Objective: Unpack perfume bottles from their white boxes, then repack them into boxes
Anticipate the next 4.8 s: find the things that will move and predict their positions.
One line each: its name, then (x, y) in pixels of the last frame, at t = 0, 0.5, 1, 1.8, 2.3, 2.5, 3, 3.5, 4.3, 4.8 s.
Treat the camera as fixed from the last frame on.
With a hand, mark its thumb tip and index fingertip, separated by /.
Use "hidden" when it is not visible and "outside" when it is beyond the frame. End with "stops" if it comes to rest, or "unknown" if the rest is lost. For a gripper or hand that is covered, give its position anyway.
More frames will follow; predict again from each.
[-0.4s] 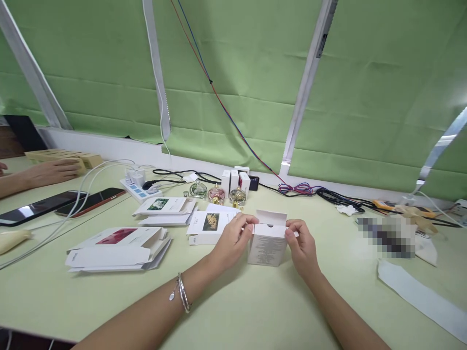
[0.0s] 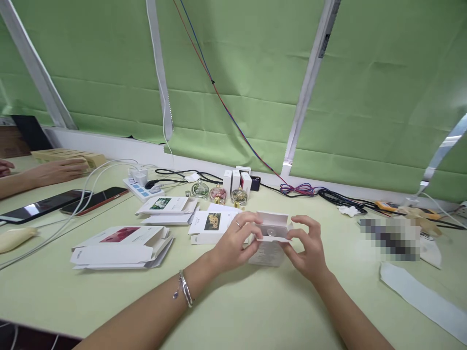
white perfume box with white flower picture: (270, 243) (269, 245) (268, 251) (283, 225) stops
round pale green glass perfume bottle: hidden (270, 235) (263, 244) (250, 262) (247, 280) (247, 277) stops
small clear bottle cap: hidden hidden hidden (257, 242) (251, 265) (252, 263) (254, 199) (262, 205) stops
left hand: (259, 238)/(262, 238) (262, 229)/(274, 235) (267, 238)/(270, 241) (242, 252)/(258, 246) (253, 284)/(261, 257) (258, 275)/(261, 264) (252, 198)/(253, 194) (260, 198)/(254, 201) (253, 257)/(242, 261) (213, 123)/(212, 152)
right hand: (285, 240)/(287, 240) (280, 246)/(275, 240) (269, 250)/(285, 214) (282, 229)/(304, 208) (298, 256)/(323, 234) (246, 291)/(258, 245) (242, 288)/(251, 278) (244, 291)/(253, 276) (244, 290)/(242, 273) (243, 288)/(250, 274)

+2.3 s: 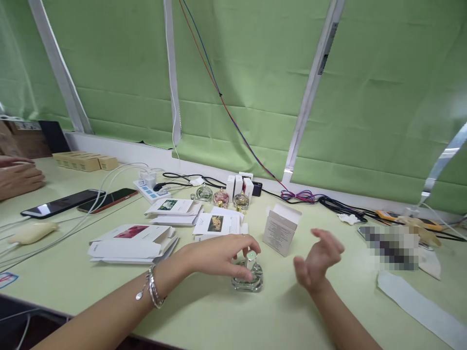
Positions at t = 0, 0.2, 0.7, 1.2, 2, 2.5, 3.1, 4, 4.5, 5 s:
round pale green glass perfume bottle: (247, 278) (247, 276) (246, 276) (246, 272) (246, 275) (245, 273) (244, 273) (248, 271) (262, 190) (262, 203)
small clear bottle cap: (251, 258) (252, 256) (255, 202) (263, 208) stops
left hand: (252, 279)/(260, 256) (257, 271)/(260, 262) (254, 202)/(255, 199) (262, 202)/(256, 204) (253, 256)/(243, 260) (222, 135)/(219, 159) (266, 214)/(265, 211) unknown
right hand: (295, 255)/(317, 235) (246, 286)/(258, 244) (243, 286)/(251, 277) (244, 288)/(252, 275) (244, 287)/(243, 271) (243, 286)/(250, 273) (241, 290)/(249, 272) (248, 298)/(243, 260) (250, 292)/(243, 258) (250, 287)/(244, 257)

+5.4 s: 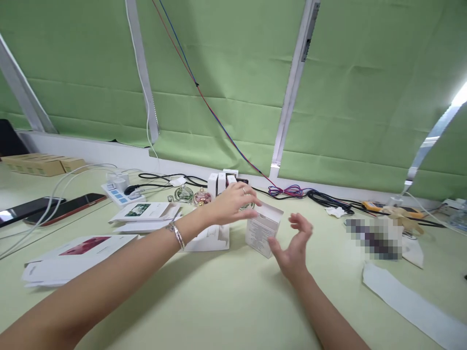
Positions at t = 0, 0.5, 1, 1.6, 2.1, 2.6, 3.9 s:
white perfume box with white flower picture: (263, 231) (267, 234) (267, 234) (243, 256) (234, 256) (262, 228) (228, 250)
white cardboard box insert: (259, 211) (188, 256) (178, 323) (132, 330) (132, 330) (179, 312) (177, 316)
left hand: (256, 208)/(259, 205) (161, 227)/(160, 223) (191, 338)/(208, 294) (215, 298)/(212, 264) (206, 280)/(198, 256) outside/(202, 306) (165, 330)/(178, 306)
right hand: (269, 236)/(294, 214) (270, 233)/(282, 215) (269, 235)/(280, 218) (257, 250)/(249, 239) (245, 270)/(235, 250) (263, 240)/(258, 235) (233, 285)/(213, 267)

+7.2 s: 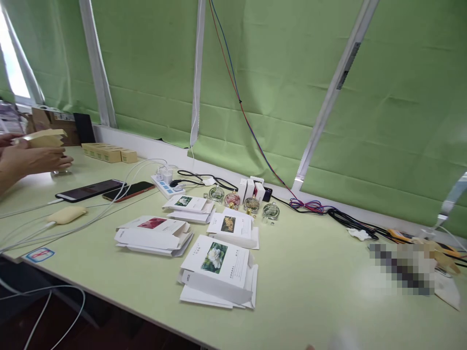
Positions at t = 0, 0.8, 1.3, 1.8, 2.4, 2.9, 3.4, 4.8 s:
white perfume box with white flower picture: (217, 266) (217, 266) (213, 278) (213, 263) (215, 259) (208, 257) stops
white cardboard box insert: (213, 297) (213, 297) (223, 315) (227, 292) (229, 289) (194, 287) stops
white perfume box with printed text: (243, 189) (243, 189) (243, 189) (243, 189) (243, 189) (243, 189) (244, 188) (297, 271)

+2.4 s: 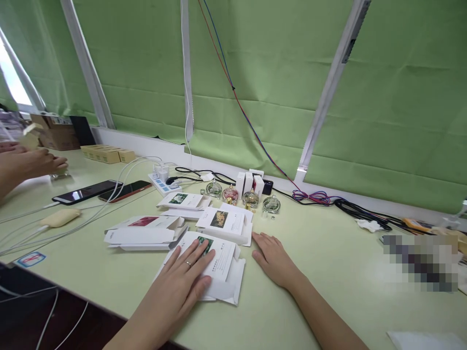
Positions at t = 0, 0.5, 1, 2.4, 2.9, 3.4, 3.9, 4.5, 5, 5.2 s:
white perfume box with white flower picture: (209, 259) (199, 257) stops
white cardboard box insert: (222, 291) (181, 291) stops
white perfume box with printed text: (240, 183) (240, 183) (241, 182) (291, 276) (291, 287) (295, 285) (284, 308) (301, 285) (338, 271) (341, 274)
small clear bottle cap: hidden hidden hidden hidden hidden hidden hidden (255, 264) (282, 277) (285, 282)
left hand: (206, 279)/(216, 253) (246, 173)/(246, 159) (245, 181)/(246, 163) (291, 283)/(288, 250) (272, 256)/(286, 263) (272, 267)/(289, 272) (280, 303)/(280, 307) (263, 264)/(264, 254) (283, 283)/(288, 282) (282, 285)/(278, 254)
right hand: (255, 250)/(251, 234) (271, 239)/(267, 231) (272, 237)/(267, 232) (295, 300)/(301, 267) (302, 292)/(299, 278) (295, 302)/(303, 274) (300, 322)/(289, 294) (320, 305)/(316, 284) (330, 287)/(341, 291) (326, 288)/(338, 283)

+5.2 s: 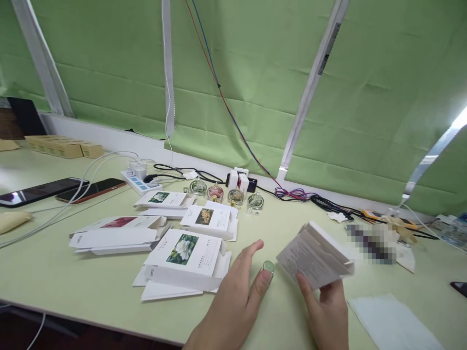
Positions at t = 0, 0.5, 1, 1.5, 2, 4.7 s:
round pale green glass perfume bottle: (263, 280) (264, 280) (268, 286) (265, 287) (263, 293) (265, 267)
small clear bottle cap: (269, 266) (270, 268) (263, 216) (272, 210) stops
left hand: (266, 271)/(263, 245) (271, 275)/(277, 265) (269, 220)/(271, 215) (276, 212)/(274, 209) (285, 271)/(267, 260) (262, 264)/(262, 258)
right hand: (303, 271)/(313, 266) (300, 283)/(337, 271) (266, 296)/(274, 267) (265, 301)/(273, 266) (264, 301)/(270, 271) (268, 291)/(277, 262)

